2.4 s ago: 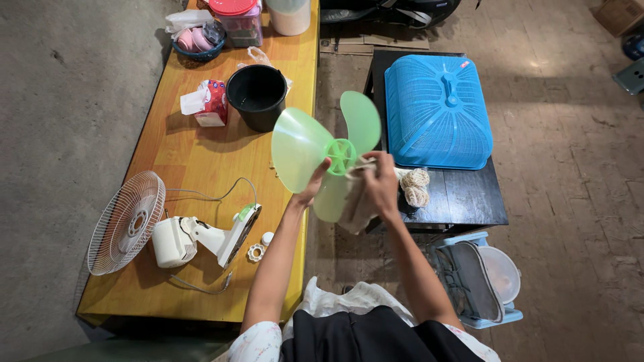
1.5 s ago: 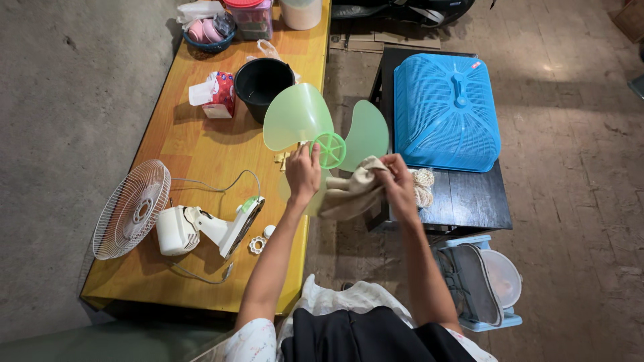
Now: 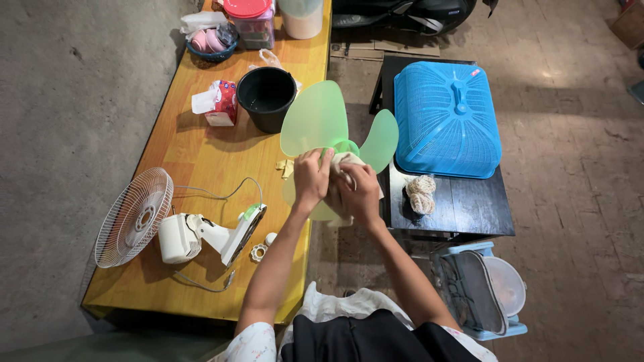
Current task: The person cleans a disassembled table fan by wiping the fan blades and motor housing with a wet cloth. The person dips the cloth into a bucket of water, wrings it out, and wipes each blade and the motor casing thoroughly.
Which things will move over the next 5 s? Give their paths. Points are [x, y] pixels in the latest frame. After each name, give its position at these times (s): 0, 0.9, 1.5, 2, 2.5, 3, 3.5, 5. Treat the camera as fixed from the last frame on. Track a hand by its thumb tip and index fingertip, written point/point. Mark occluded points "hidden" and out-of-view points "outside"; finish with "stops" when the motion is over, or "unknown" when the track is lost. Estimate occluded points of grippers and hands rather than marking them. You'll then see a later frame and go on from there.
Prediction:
green three-blade fan propeller: [342, 153] [346, 149] [324, 153] [328, 150] [335, 147] [327, 149] [334, 154] [347, 159]
beige cleaning cloth: [343, 176] [357, 170] [350, 189] [335, 166] [343, 185] [346, 186] [338, 187] [352, 197]
left hand: [331, 150]/[328, 148] [332, 151]/[333, 156] [311, 146]/[310, 148] [315, 149]/[309, 146] [320, 143]/[320, 144] [310, 140]/[311, 144] [325, 149]/[316, 147] [342, 154]/[329, 151]
right hand: [336, 177]/[341, 165] [337, 178]/[339, 162] [361, 170]/[358, 163] [328, 180]/[331, 164] [335, 178]/[338, 161] [353, 172]/[351, 162] [337, 183]/[338, 165] [347, 174]/[354, 159]

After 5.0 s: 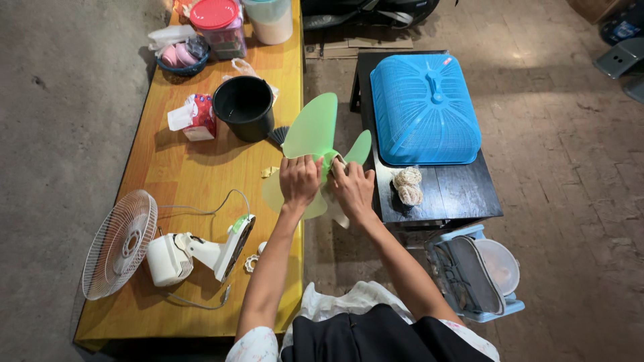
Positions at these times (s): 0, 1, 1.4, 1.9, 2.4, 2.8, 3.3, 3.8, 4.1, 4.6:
green three-blade fan propeller: [328, 159] [327, 165] [326, 163] [315, 162] [293, 175] [280, 190] [283, 204] [271, 183] [261, 168] [252, 151]
beige cleaning cloth: [337, 196] [336, 198] [335, 211] [314, 173] [296, 172] [325, 182] [318, 196] [314, 197] [302, 200] [306, 177]
left hand: [322, 155]/[310, 153] [322, 162]/[314, 160] [308, 159]/[312, 162] [293, 161]/[297, 163] [280, 174]/[282, 175] [266, 183]/[268, 187] [268, 196]/[264, 200] [251, 181]/[254, 184] [229, 179]/[259, 169] [254, 187]/[244, 163]
right hand: [330, 174]/[335, 158] [328, 179]/[331, 165] [326, 184]/[327, 168] [314, 186]/[310, 173] [292, 186]/[296, 165] [328, 171]/[344, 156] [334, 149]/[331, 160] [307, 180]/[311, 171] [282, 215]/[273, 210] [303, 155]/[300, 143]

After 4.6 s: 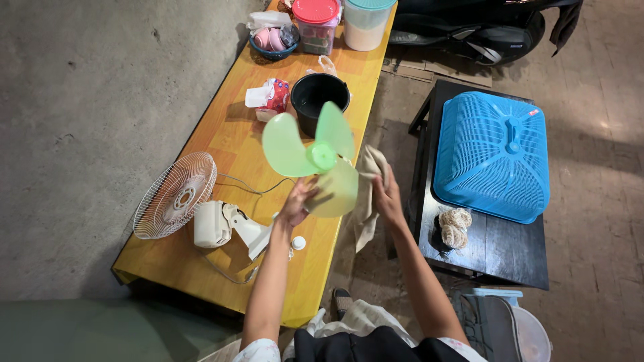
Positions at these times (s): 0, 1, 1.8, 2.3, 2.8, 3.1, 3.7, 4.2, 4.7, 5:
green three-blade fan propeller: [322, 156] [324, 162] [328, 167] [290, 146] [281, 156] [292, 156] [280, 152] [309, 160] [296, 174] [298, 168]
beige cleaning cloth: [368, 196] [372, 183] [383, 199] [379, 155] [358, 161] [334, 162] [332, 191] [358, 170] [359, 146] [330, 161]
left hand: [315, 190]/[310, 165] [323, 177]/[327, 179] [325, 181]/[328, 178] [304, 168]/[301, 152] [292, 168]/[301, 159] [298, 167]/[302, 161] [291, 163]/[290, 157] [293, 175]/[300, 164] [296, 186]/[299, 179] [309, 187]/[312, 180]
right hand: [373, 174]/[372, 161] [388, 167]/[384, 159] [382, 185]/[370, 172] [378, 163]/[383, 145] [365, 139]/[353, 138] [361, 151]/[335, 144] [347, 168]/[323, 171] [359, 145]/[350, 149] [357, 141]/[357, 141] [323, 162]/[324, 152]

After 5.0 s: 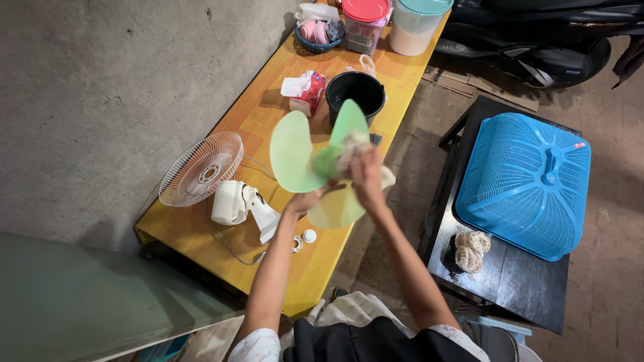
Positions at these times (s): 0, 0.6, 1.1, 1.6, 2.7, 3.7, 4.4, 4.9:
green three-blade fan propeller: [327, 162] [328, 164] [312, 151] [307, 144] [330, 141] [309, 134] [373, 171] [339, 169]
beige cleaning cloth: [360, 161] [345, 164] [369, 167] [347, 173] [364, 184] [326, 190] [356, 217] [354, 226]
left hand: [335, 183]/[339, 177] [337, 182]/[331, 154] [324, 169]/[306, 138] [324, 154]/[296, 135] [301, 179]/[302, 179] [291, 165]/[292, 156] [317, 180]/[319, 182] [312, 182]/[315, 184]
right hand: [354, 160]/[356, 150] [345, 175]/[340, 161] [369, 162]/[368, 151] [336, 182]/[332, 164] [361, 165]/[361, 159] [330, 168]/[336, 162] [375, 188]/[385, 184] [353, 201]/[363, 209]

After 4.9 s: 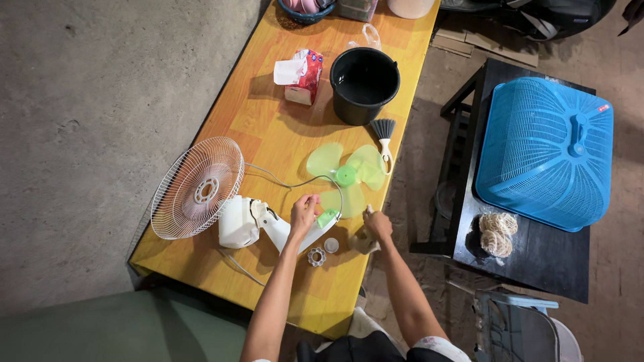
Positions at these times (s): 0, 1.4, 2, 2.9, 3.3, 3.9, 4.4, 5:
beige cleaning cloth: [364, 236] [271, 243] [276, 234] [296, 241] [300, 244] [297, 258] [304, 260] [346, 214]
white fan motor and stand: [265, 221] [265, 221] [253, 211] [269, 223] [272, 211] [279, 227] [285, 229] [283, 231]
white wire fan grille: [198, 187] [198, 187] [198, 187] [193, 173] [195, 186] [204, 192] stops
left hand: [315, 196]/[318, 197] [253, 218]/[250, 220] [244, 204]/[227, 207] [217, 199]/[222, 199] [214, 204]/[234, 211] [257, 209]/[260, 195] [261, 209]/[272, 201] [270, 208]/[273, 199]
right hand: [362, 209]/[372, 216] [258, 250]/[260, 214] [265, 229]/[282, 202] [288, 237]/[295, 217] [286, 232]/[284, 212] [285, 228]/[281, 212] [297, 232]/[292, 215] [348, 190]/[345, 177]

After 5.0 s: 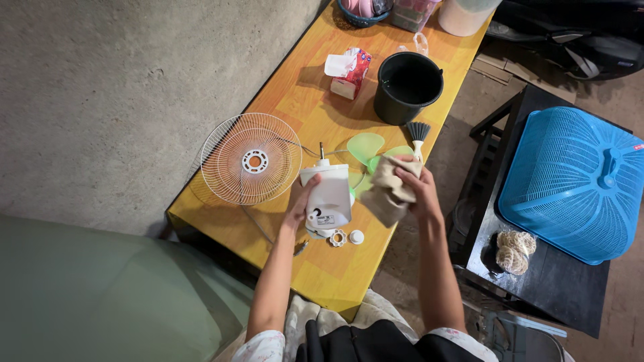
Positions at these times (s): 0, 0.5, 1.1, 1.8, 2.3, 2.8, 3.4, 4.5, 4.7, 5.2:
beige cleaning cloth: [390, 189] [359, 171] [359, 179] [371, 194] [379, 198] [388, 188] [369, 187] [378, 170] [376, 171] [369, 167]
white fan motor and stand: [327, 198] [337, 200] [338, 203] [339, 207] [344, 206] [347, 206] [344, 193] [355, 192] [351, 188] [345, 181]
left hand: [319, 176]/[318, 171] [343, 188]/[327, 171] [347, 192]/[332, 174] [348, 200]/[334, 174] [358, 205]/[337, 170] [360, 197]/[348, 175] [348, 166]/[342, 168] [353, 160]/[345, 164] [346, 155]/[341, 156] [347, 142]/[345, 150]
right hand: [397, 168]/[395, 157] [360, 169]/[360, 165] [356, 180]/[357, 179] [376, 181]/[374, 179] [370, 185]/[372, 187] [364, 192]/[365, 184] [354, 206]/[353, 194] [378, 180]/[379, 167] [376, 177]/[380, 167] [354, 182]/[355, 173]

